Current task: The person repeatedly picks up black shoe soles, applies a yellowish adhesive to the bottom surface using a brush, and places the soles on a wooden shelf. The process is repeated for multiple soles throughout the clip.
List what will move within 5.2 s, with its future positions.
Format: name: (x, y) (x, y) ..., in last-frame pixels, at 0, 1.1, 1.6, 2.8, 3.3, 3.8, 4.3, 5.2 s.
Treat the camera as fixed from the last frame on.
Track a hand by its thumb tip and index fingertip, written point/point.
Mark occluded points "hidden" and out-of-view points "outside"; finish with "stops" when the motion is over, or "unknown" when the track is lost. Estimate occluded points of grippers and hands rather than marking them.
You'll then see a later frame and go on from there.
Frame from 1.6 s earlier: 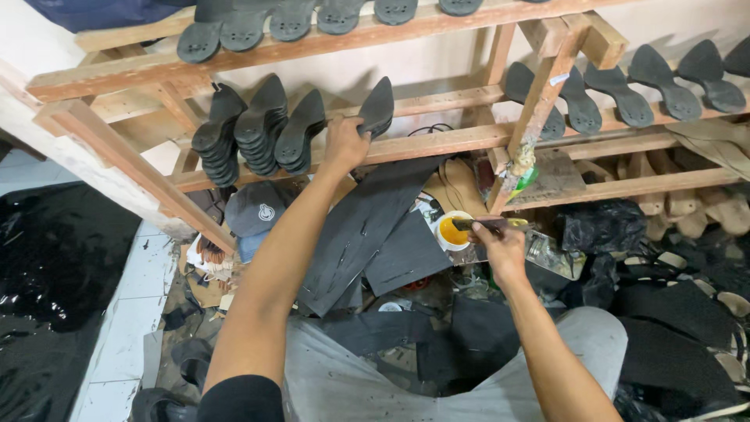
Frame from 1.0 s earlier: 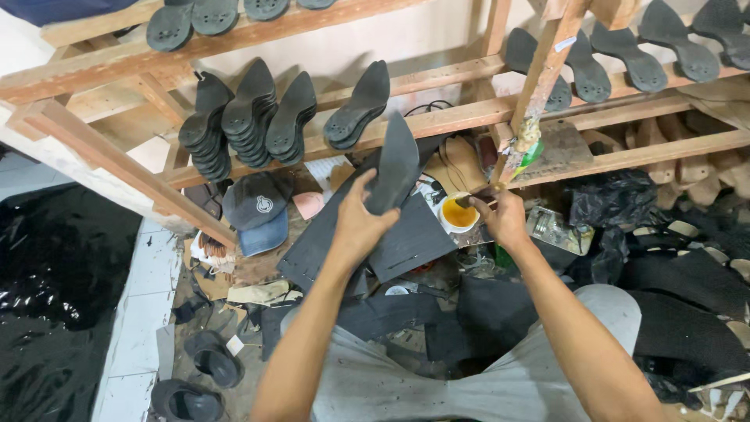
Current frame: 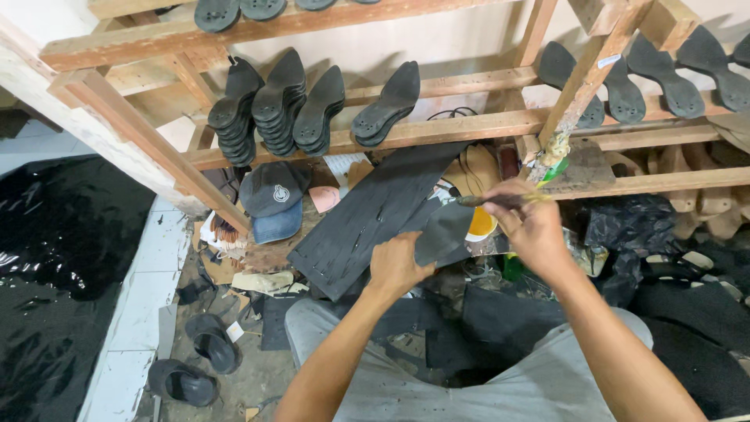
glue brush with dark handle and yellow tip: (504, 199) (483, 201) (464, 216) (476, 208) (481, 230) (506, 236) (640, 287) (603, 261)
black pointed shoe sole: (441, 234) (450, 230) (443, 204) (452, 215) (450, 206) (468, 218) (566, 225) (574, 171)
left hand: (433, 266)/(420, 234) (445, 256)/(430, 220) (440, 247)/(422, 212) (453, 248)/(437, 211) (446, 243)/(427, 209) (464, 259)/(447, 225) (558, 257)/(540, 210) (446, 171)/(453, 151)
right hand: (490, 211)/(492, 201) (468, 211)/(473, 203) (478, 230)/(466, 207) (480, 218)/(465, 195) (475, 232)/(475, 221) (507, 234)/(501, 217) (626, 269)/(634, 269) (585, 252)/(591, 247)

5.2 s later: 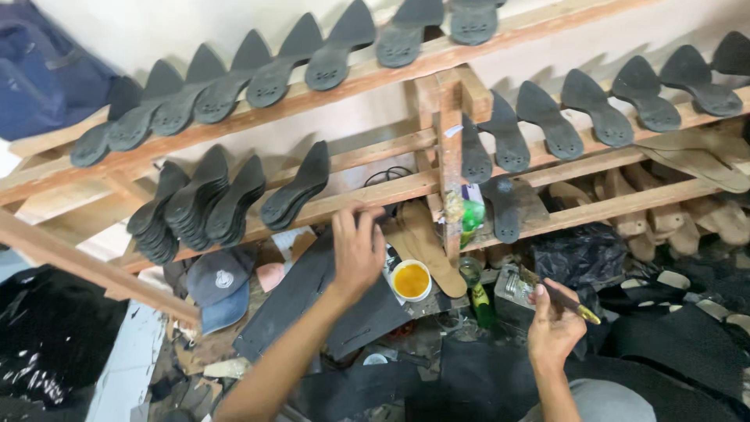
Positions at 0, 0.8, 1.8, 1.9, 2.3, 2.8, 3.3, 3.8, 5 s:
glue brush with dark handle and yellow tip: (560, 298) (438, 265) (401, 284) (400, 282) (401, 302) (394, 250) (397, 275) (429, 226) (618, 316)
black pointed shoe sole: (298, 184) (325, 221) (377, 309) (376, 312) (368, 292) (368, 293) (367, 286) (377, 288) (525, 197)
left hand: (376, 233)/(377, 214) (341, 263)/(311, 230) (380, 343)/(366, 305) (381, 343)/(368, 303) (374, 330)/(357, 295) (380, 324)/(357, 288) (377, 323)/(355, 288) (381, 327)/(359, 292) (551, 213)/(520, 195)
right hand: (540, 291)/(546, 284) (431, 272)/(434, 264) (393, 294)/(388, 281) (392, 291)/(385, 277) (399, 313)/(390, 300) (387, 255)/(390, 245) (402, 281)/(384, 266) (421, 236)/(417, 226) (596, 297)/(604, 294)

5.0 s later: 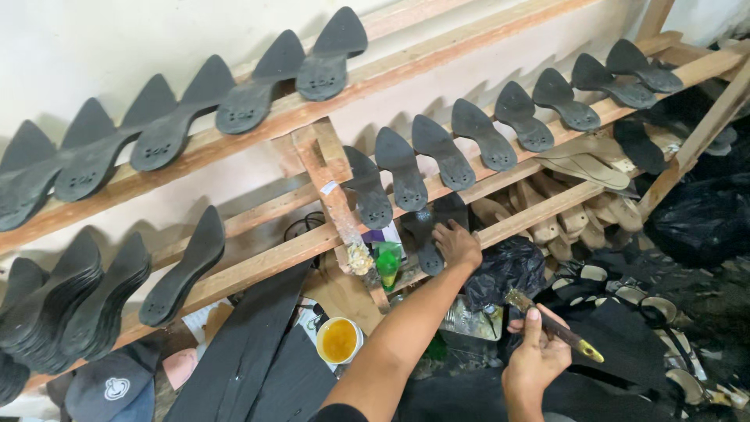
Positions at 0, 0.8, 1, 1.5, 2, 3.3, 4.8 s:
glue brush with dark handle and yellow tip: (555, 327) (531, 305) (488, 304) (380, 305) (383, 308) (340, 351) (332, 300)
black pointed shoe sole: (185, 266) (185, 266) (218, 244) (219, 309) (285, 397) (277, 373) (295, 368)
left hand: (478, 229)/(447, 217) (261, 292)/(251, 270) (239, 257)/(221, 244) (258, 337)/(218, 303) outside/(285, 396) (308, 399)/(281, 365) (322, 388)/(294, 354)
right hand: (533, 311)/(539, 306) (510, 299)/(515, 294) (469, 307)/(473, 298) (375, 316)/(378, 307) (380, 321)/(380, 313) (337, 361)/(332, 351) (332, 300)/(335, 289)

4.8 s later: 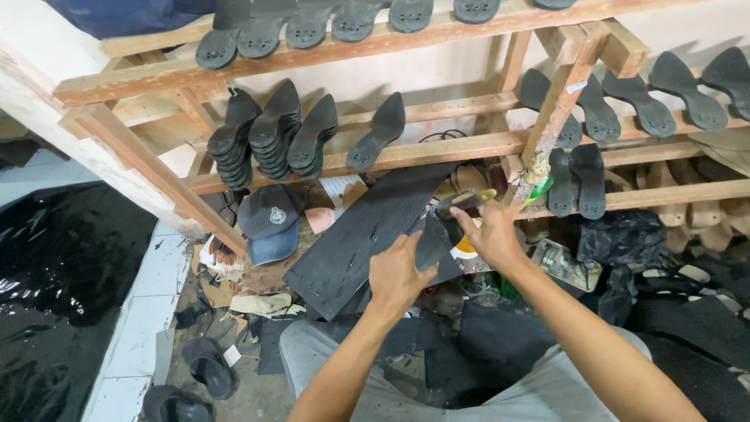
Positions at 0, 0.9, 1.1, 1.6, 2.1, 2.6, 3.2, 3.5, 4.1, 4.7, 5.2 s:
glue brush with dark handle and yellow tip: (466, 202) (657, 273) (693, 312) (678, 312) (676, 293) (540, 261) (487, 220) (497, 230) (458, 221) (473, 218) (442, 204)
black pointed shoe sole: (436, 238) (507, 263) (593, 228) (593, 173) (620, 176) stops
black pointed shoe sole: (377, 131) (377, 131) (377, 131) (377, 131) (377, 131) (385, 128) (404, 260) (408, 256) (435, 251) (424, 220) (425, 238)
left hand: (435, 267)/(419, 234) (493, 304)/(477, 258) (575, 265)/(570, 236) (616, 187)/(593, 177) (498, 250)/(511, 229) (387, 147)/(372, 130) (410, 291)/(386, 266) (411, 290)/(390, 262) (437, 278)/(422, 240) (423, 258)/(406, 224) (428, 266)/(411, 232)
right hand: (467, 201)/(472, 194) (630, 260)/(637, 256) (679, 291)/(686, 291) (671, 292)/(674, 290) (664, 272)/(668, 273) (527, 259)/(530, 252) (480, 228)/(489, 221) (488, 238)/(493, 232) (452, 230)/(447, 216) (457, 228)/(459, 220) (442, 201)/(445, 192)

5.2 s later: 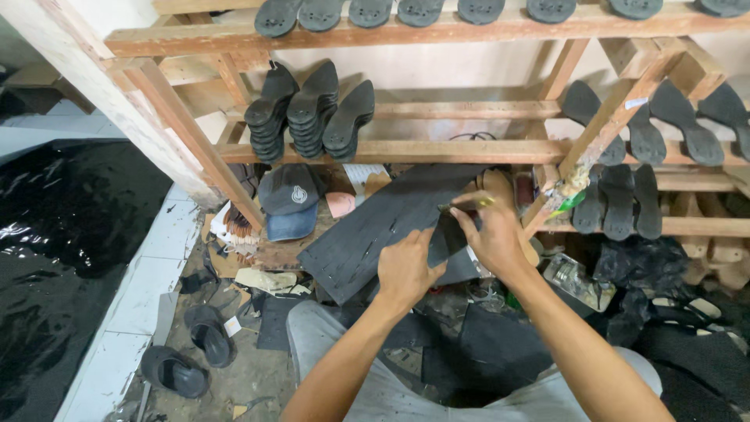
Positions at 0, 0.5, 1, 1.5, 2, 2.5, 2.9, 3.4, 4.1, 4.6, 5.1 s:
glue brush with dark handle and yellow tip: (466, 205) (462, 247) (471, 202) (508, 186) (618, 253) (695, 367) (692, 358) (674, 318) (540, 269) (503, 242) (514, 242)
black pointed shoe sole: (446, 237) (441, 225) (444, 232) (455, 245) (509, 265) (660, 206) (656, 195) (684, 201) stops
black pointed shoe sole: (348, 116) (348, 116) (348, 116) (348, 116) (348, 116) (348, 116) (348, 116) (348, 116) (358, 104) (421, 242) (425, 260)
left hand: (442, 266)/(429, 230) (436, 265)/(418, 231) (437, 269)/(420, 235) (442, 280)/(426, 244) (487, 301)/(470, 266) (647, 247)/(639, 215) (661, 230)/(635, 217) (444, 249)/(452, 228) (352, 119)/(345, 115) (413, 283)/(396, 255) (416, 288)/(396, 263)
right hand: (466, 202)/(471, 194) (471, 245)/(460, 228) (470, 209)/(470, 198) (493, 201)/(496, 193) (600, 254)/(605, 249) (689, 345)/(692, 344) (684, 333)/(689, 333) (657, 295)/(662, 297) (522, 269)/(524, 263) (499, 249)/(500, 242) (508, 246)/(513, 238)

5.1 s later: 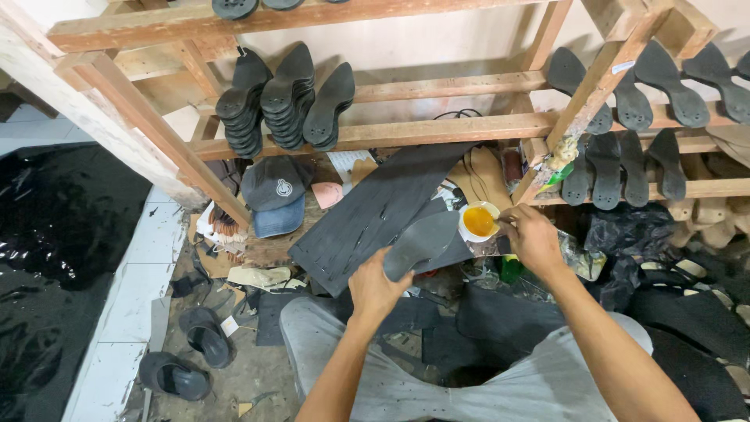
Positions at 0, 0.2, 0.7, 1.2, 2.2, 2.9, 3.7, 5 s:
glue brush with dark handle and yellow tip: (506, 218) (547, 176) (461, 209) (464, 207) (462, 230) (512, 198) (722, 324) (683, 286)
black pointed shoe sole: (420, 244) (439, 233) (433, 235) (429, 230) (430, 219) (449, 229) (629, 222) (710, 169)
left hand: (412, 273)/(390, 249) (426, 259)/(405, 233) (433, 256)/(415, 227) (431, 252)/(409, 224) (425, 248)/(399, 224) (435, 253)/(412, 228) (584, 268)/(582, 228) (415, 249)/(417, 239)
right hand: (500, 223)/(505, 215) (508, 198)/(511, 189) (456, 219)/(452, 207) (457, 213)/(461, 206) (465, 230)/(461, 216) (495, 201)/(499, 191) (714, 299)/(725, 301) (671, 265)/(680, 267)

